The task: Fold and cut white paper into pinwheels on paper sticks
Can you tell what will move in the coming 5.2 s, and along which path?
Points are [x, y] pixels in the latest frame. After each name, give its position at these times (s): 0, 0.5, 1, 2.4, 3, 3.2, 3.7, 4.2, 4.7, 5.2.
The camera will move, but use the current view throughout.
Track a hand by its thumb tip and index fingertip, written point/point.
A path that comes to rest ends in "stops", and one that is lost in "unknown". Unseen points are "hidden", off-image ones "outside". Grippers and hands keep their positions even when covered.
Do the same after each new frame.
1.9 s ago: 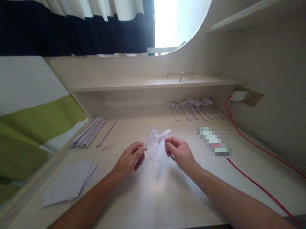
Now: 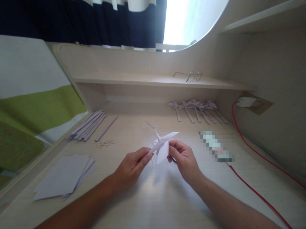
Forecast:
white paper pinwheel head: [162, 144] [163, 146] [163, 145] [166, 165] [164, 161] [148, 140] [136, 128] [134, 128] [132, 125] [137, 122]
rolled white paper stick: [153, 149] [152, 148] [152, 148] [154, 160] [153, 158] [143, 143] [140, 164] [140, 163] [142, 155] [144, 150]
left hand: [150, 156]/[155, 158] [149, 154]/[155, 152] [149, 153]/[154, 156] [148, 163]/[158, 157] [148, 162]/[156, 156] [142, 154]/[149, 149] [139, 141]/[142, 145] [138, 139]/[141, 143] [140, 142]/[144, 145] [149, 149]/[150, 156]
right hand: [165, 146]/[165, 149] [166, 147]/[165, 150] [166, 147]/[166, 150] [170, 168]/[168, 168] [169, 165]/[166, 165] [169, 157]/[166, 152] [144, 178]/[144, 176] [143, 182]/[145, 181] [146, 177]/[150, 182] [148, 172]/[151, 178]

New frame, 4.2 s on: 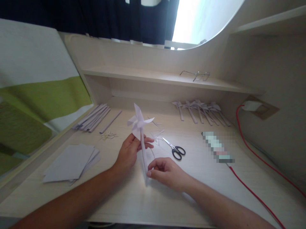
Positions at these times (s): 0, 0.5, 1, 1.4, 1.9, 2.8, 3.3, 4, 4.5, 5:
white paper pinwheel head: [140, 123] [138, 120] [144, 117] [139, 116] [137, 115] [137, 114] [136, 115] [139, 112] [187, 99] [187, 103]
rolled white paper stick: [144, 156] [146, 149] [150, 144] [148, 142] [148, 143] [149, 142] [147, 142] [153, 139] [190, 113] [188, 113]
left hand: [143, 134]/[145, 137] [145, 136]/[149, 139] [153, 144]/[153, 150] [152, 144]/[152, 150] [152, 146]/[155, 150] [153, 144]/[154, 149] [154, 145]/[154, 150] [157, 147]/[157, 150] [159, 149]/[157, 154] [158, 149]/[156, 154]
right hand: [146, 174]/[148, 174] [149, 170]/[152, 175] [151, 166]/[153, 171] [152, 164]/[153, 171] [155, 163]/[153, 168] [154, 160]/[156, 169] [153, 161]/[157, 172] [158, 155]/[161, 164] [185, 122]/[187, 121] [187, 114]/[190, 113]

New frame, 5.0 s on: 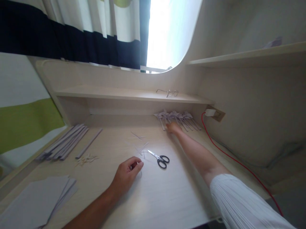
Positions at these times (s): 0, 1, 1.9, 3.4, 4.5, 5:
square white paper sheet: hidden hidden hidden hidden [145, 168] [149, 173]
square white paper sheet: [34, 201] [34, 201] [34, 201] [43, 197] hidden hidden
left hand: [144, 163]/[142, 168] [73, 152]/[72, 153] [54, 207]/[43, 211] [42, 210]/[41, 216] [133, 157]/[132, 153] [140, 169]/[137, 174]
right hand: [166, 125]/[169, 123] [156, 159]/[160, 162] [153, 170]/[157, 174] [153, 171]/[158, 174] [152, 162]/[151, 164] [155, 164]/[156, 167]

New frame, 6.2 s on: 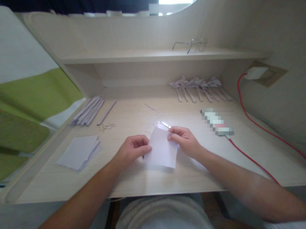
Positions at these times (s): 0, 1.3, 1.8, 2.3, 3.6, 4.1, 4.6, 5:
square white paper sheet: [162, 148] [165, 143] [168, 139] [163, 140] [153, 149] [151, 143] [149, 174] [147, 172]
square white paper sheet: hidden [159, 139] [129, 132] hidden [87, 148] stops
left hand: [154, 148]/[149, 151] [165, 152]/[160, 156] [120, 133]/[119, 139] unknown
right hand: [169, 137]/[169, 141] [164, 140]/[168, 146] [180, 132]/[186, 136] [175, 132]/[183, 134] [162, 144]/[166, 142] [164, 142]/[165, 141] [159, 184]/[154, 188] [151, 169]/[150, 173]

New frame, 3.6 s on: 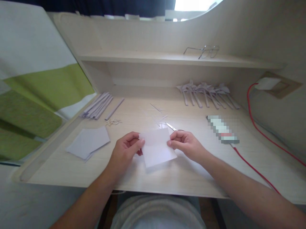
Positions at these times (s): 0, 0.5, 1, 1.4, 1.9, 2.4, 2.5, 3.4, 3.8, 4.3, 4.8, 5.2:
square white paper sheet: [157, 148] [156, 142] [151, 171] [149, 170] [145, 169] [145, 169] [145, 168] [145, 168] [145, 168] [146, 166] stops
left hand: [146, 141]/[143, 140] [143, 144]/[141, 143] [135, 183]/[146, 179] [136, 190]/[142, 179] [138, 180]/[138, 178] [137, 173]/[136, 176] [137, 172]/[136, 176] [137, 173]/[136, 172] [135, 176]/[142, 171] [136, 174]/[143, 170] stops
right hand: [167, 143]/[170, 142] [169, 142]/[170, 141] [161, 182]/[155, 185] [154, 167]/[152, 170] [149, 161]/[150, 163] [149, 161]/[149, 161] [149, 160]/[150, 161] [150, 161]/[149, 161] [150, 160]/[148, 159] [150, 158]/[148, 155] stops

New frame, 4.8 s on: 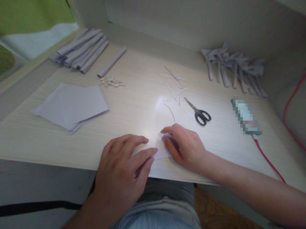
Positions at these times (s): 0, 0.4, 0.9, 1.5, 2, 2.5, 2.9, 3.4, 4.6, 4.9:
square white paper sheet: [161, 148] [161, 148] [165, 146] [168, 145] [170, 146] [173, 146] [170, 139] [197, 93] [172, 79] [170, 77]
left hand: [148, 156]/[157, 151] [147, 156]/[157, 151] [149, 156]/[157, 152] [149, 156]/[156, 152] [148, 157]/[154, 151] [158, 158]/[159, 145] [168, 143]/[166, 122] [194, 87]/[180, 101] [184, 88]/[175, 97] [182, 87]/[174, 96]
right hand: [167, 139]/[163, 134] [167, 138]/[162, 134] [165, 173]/[163, 154] [160, 198]/[165, 159] [174, 190]/[180, 157] [185, 158]/[186, 142] [180, 140]/[181, 138] [203, 104]/[202, 95] [206, 111]/[208, 113] [206, 117]/[207, 120]

